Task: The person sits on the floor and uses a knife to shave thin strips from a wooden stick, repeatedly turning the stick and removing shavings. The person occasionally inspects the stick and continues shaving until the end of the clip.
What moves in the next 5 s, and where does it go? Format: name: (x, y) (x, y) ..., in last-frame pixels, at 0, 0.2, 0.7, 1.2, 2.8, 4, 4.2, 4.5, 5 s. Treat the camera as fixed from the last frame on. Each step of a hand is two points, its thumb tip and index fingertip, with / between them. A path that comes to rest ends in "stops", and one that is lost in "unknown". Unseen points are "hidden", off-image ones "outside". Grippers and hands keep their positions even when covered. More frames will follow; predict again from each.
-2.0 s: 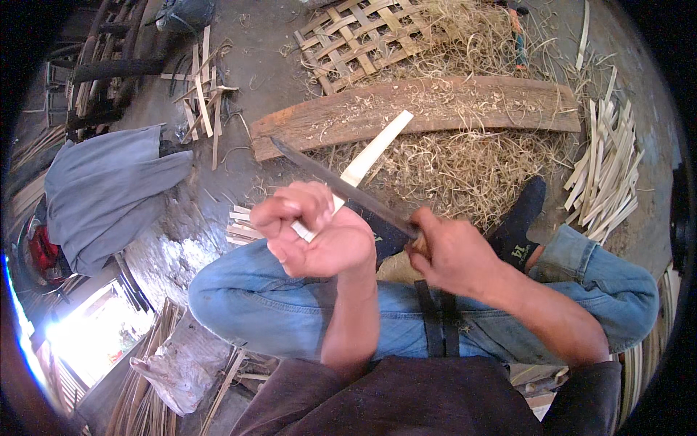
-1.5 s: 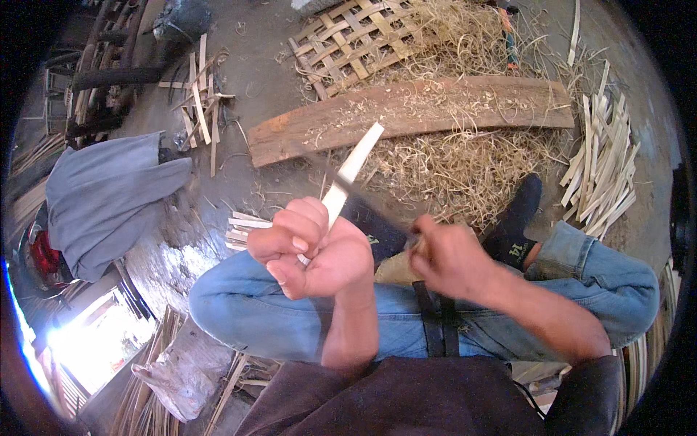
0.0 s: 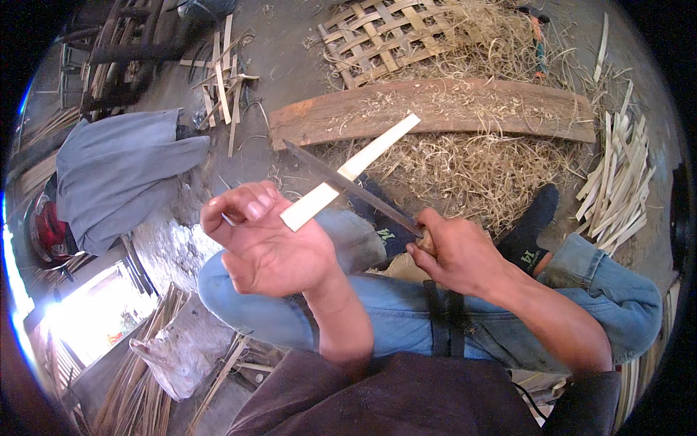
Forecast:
wooden-handled knife: (381, 206) (382, 208) (379, 230) (383, 215) (374, 245) (383, 214) (386, 208) (386, 206) (376, 228)
flat bamboo strip: (351, 170) (341, 176) (349, 178) (359, 180) (363, 206) (373, 186) (381, 184) (390, 185) (374, 178)
left hand: (219, 266)/(216, 202) (221, 296)/(213, 193) (252, 294)/(210, 195) (246, 308)/(279, 229) (239, 343)/(255, 280) (279, 353)/(298, 269) (294, 351)/(309, 261) (294, 356)/(310, 266) (269, 344)/(287, 259)
right hand: (416, 248)/(426, 225) (411, 257)/(423, 233) (404, 272)/(413, 249) (415, 261)/(429, 241) (419, 276)/(424, 251) (421, 259)/(431, 237) (420, 256)/(424, 230) stops

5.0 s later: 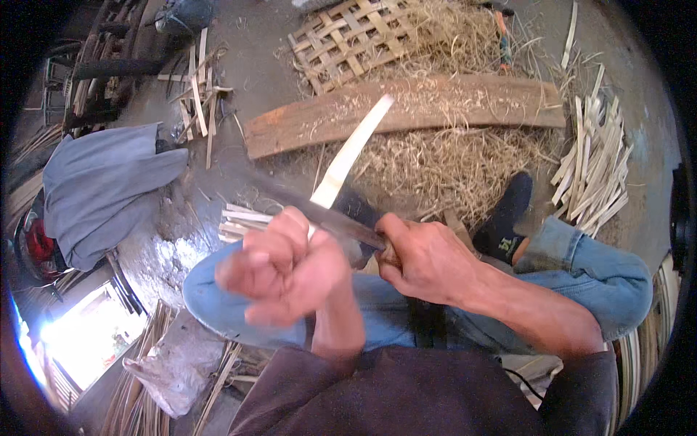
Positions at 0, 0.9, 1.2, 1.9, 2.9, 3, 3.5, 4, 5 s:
wooden-handled knife: (348, 228) (345, 222) (330, 240) (355, 213) (348, 219) (362, 198) (363, 203) (363, 199) (507, 44)
flat bamboo strip: (337, 174) (327, 187) (318, 184) (334, 187) (310, 181) (327, 176) (326, 181) (340, 186) (473, 76)
left hand: (247, 335)/(261, 252) (235, 355)/(243, 280) (229, 353)/(230, 277) (229, 338)/(239, 262) (242, 320)/(257, 254) (244, 315)/(259, 247) (252, 312)/(258, 240) (242, 340)/(250, 265) (424, 173)/(456, 184)
right hand: (393, 250)/(397, 227) (390, 255)/(398, 233) (386, 258)/(392, 238) (393, 254)/(401, 234) (403, 236)/(409, 219) (407, 229)/(413, 212) (403, 231)/(410, 214) (404, 236)/(415, 218) (466, 90)/(483, 75)

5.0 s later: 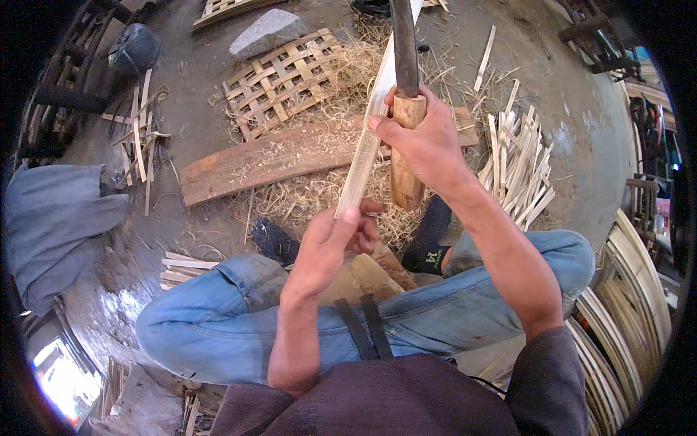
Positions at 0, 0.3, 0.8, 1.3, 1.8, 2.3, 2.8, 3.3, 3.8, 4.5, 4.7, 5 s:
wooden-handled knife: (407, 76) (387, 74) (381, 181) (384, 189) (375, 194) (388, 148) (427, 104) (398, 141) (427, 93) (377, 198) (384, 187) (391, 167)
flat bamboo strip: (377, 109) (368, 105) (360, 98) (373, 100) (367, 105) (362, 126) (386, 120) (379, 120) (405, 125) (360, 118) (374, 119) (373, 124)
left hand: (337, 197)/(369, 205) (342, 200)/(364, 214) (336, 198)/(351, 215) (344, 199)/(359, 218) (345, 199)/(363, 216) (348, 194)/(363, 212) (360, 202)/(375, 221) (363, 207)/(375, 223) (388, 214)/(403, 204) (361, 201)/(376, 218) (365, 202)/(380, 222) (367, 206)/(381, 225)
right hand: (370, 122)/(387, 107) (359, 127)/(382, 106) (438, 200)/(442, 186) (445, 178)/(447, 168) (424, 209)/(427, 193) (436, 174)/(438, 165) (464, 144)/(464, 133) (439, 166)/(443, 150) (405, 145)/(414, 132) (421, 201)/(424, 188) (431, 188)/(432, 175) (433, 181)/(435, 169)

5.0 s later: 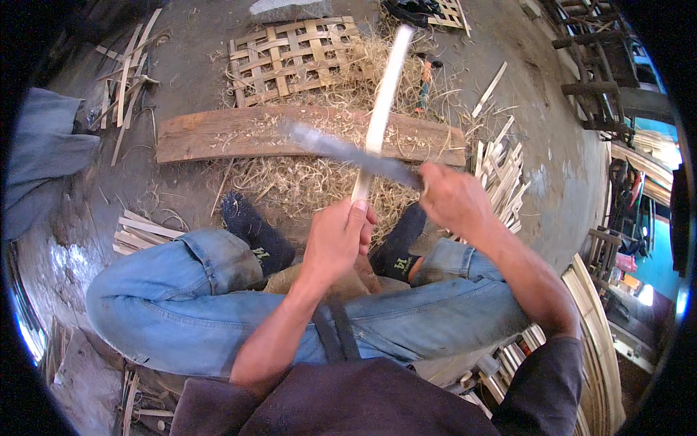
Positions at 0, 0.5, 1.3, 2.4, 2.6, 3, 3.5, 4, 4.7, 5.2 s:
wooden-handled knife: (387, 169) (441, 127) (464, 111) (530, 129) (530, 174) (511, 144) (476, 100) (554, 131) (535, 106) (480, 45)
flat bamboo strip: (379, 122) (408, 109) (403, 142) (500, 155) (507, 184) hidden hidden hidden hidden hidden
flat bamboo strip: hidden hidden hidden hidden hidden hidden hidden (151, 249) (118, 232) (119, 106)
left hand: (360, 203)/(368, 224) (362, 206)/(373, 229) (366, 219)/(369, 242) (373, 209)/(371, 197) (356, 191)/(357, 182) (349, 200)/(348, 191) (86, 288)/(80, 248) (166, 245)/(166, 246) (143, 235)/(145, 231) (152, 101)/(157, 86)
right hand: (425, 191)/(430, 180) (458, 154)/(461, 143) (482, 145)/(486, 139) (512, 143)/(511, 141) (518, 156)/(524, 161) (379, 29)/(392, 26) (466, 108)/(471, 94) (548, 114)/(551, 124) (532, 100)/(532, 112) (477, 65)/(479, 58)

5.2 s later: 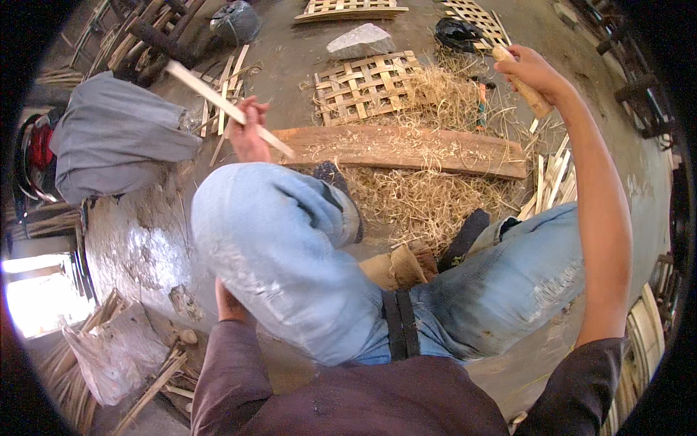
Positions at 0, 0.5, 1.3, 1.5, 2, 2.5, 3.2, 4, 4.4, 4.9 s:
wooden-handled knife: (499, 52) (463, 142) (354, 177) (350, 181) (347, 174) (344, 167) (375, 177) (345, 168) (326, 172) (334, 168)
flat bamboo strip: (229, 108) (308, 103) (296, 128) (289, 126) (317, 120) (313, 127) (309, 118) (301, 112) (304, 123) (305, 125)
left hand: (256, 107)/(259, 99) (312, 95)/(317, 86) (272, 108)/(292, 105) (249, 98)/(266, 90) (238, 118)/(277, 121) (237, 139)/(278, 135) (235, 138)/(280, 122) (231, 104)/(265, 93) (230, 134)/(269, 132) (233, 142)/(272, 138)
right hand: (499, 69)/(503, 65) (460, 154)/(465, 148) (357, 200)/(368, 191) (359, 213)/(367, 206) (350, 197)/(358, 183) (346, 199)/(354, 190) (377, 203)/(386, 197) (352, 197)/(363, 188) (336, 203)/(344, 190) (344, 201)/(351, 189)

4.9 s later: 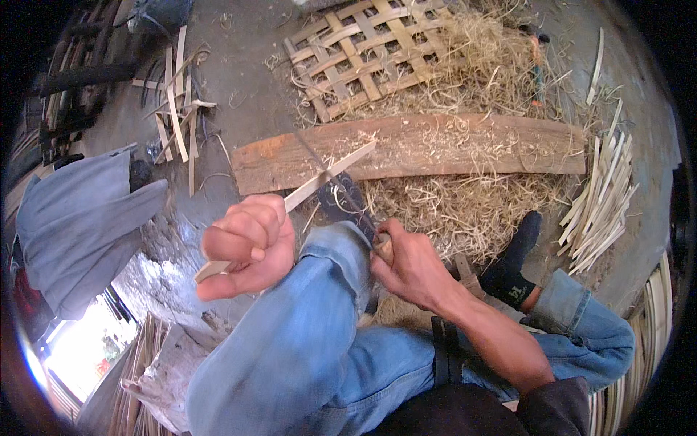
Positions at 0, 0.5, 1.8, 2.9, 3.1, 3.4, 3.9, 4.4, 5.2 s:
wooden-handled knife: (354, 204) (394, 184) (404, 183) (393, 191) (390, 189) (409, 183) (310, 234) (334, 223) (343, 204)
flat bamboo strip: (294, 199) (293, 200) (287, 201) (288, 195) (286, 197) (283, 194) (296, 185) (292, 183) (290, 186)
left hand: (195, 306)/(248, 255) (192, 309)/(241, 256) (196, 304)/(240, 246) (185, 292)/(222, 244) (189, 297)/(223, 245) (175, 290)/(209, 242) (179, 251)/(211, 214) (172, 259)/(199, 220) (183, 257)/(215, 218)
right hand: (377, 258)/(383, 233) (400, 220)/(409, 203) (413, 228)/(420, 210) (407, 226)/(419, 211) (409, 230)/(419, 212) (425, 222)/(436, 206) (351, 279)/(363, 251) (362, 260)/(377, 238) (366, 259)/(378, 234)

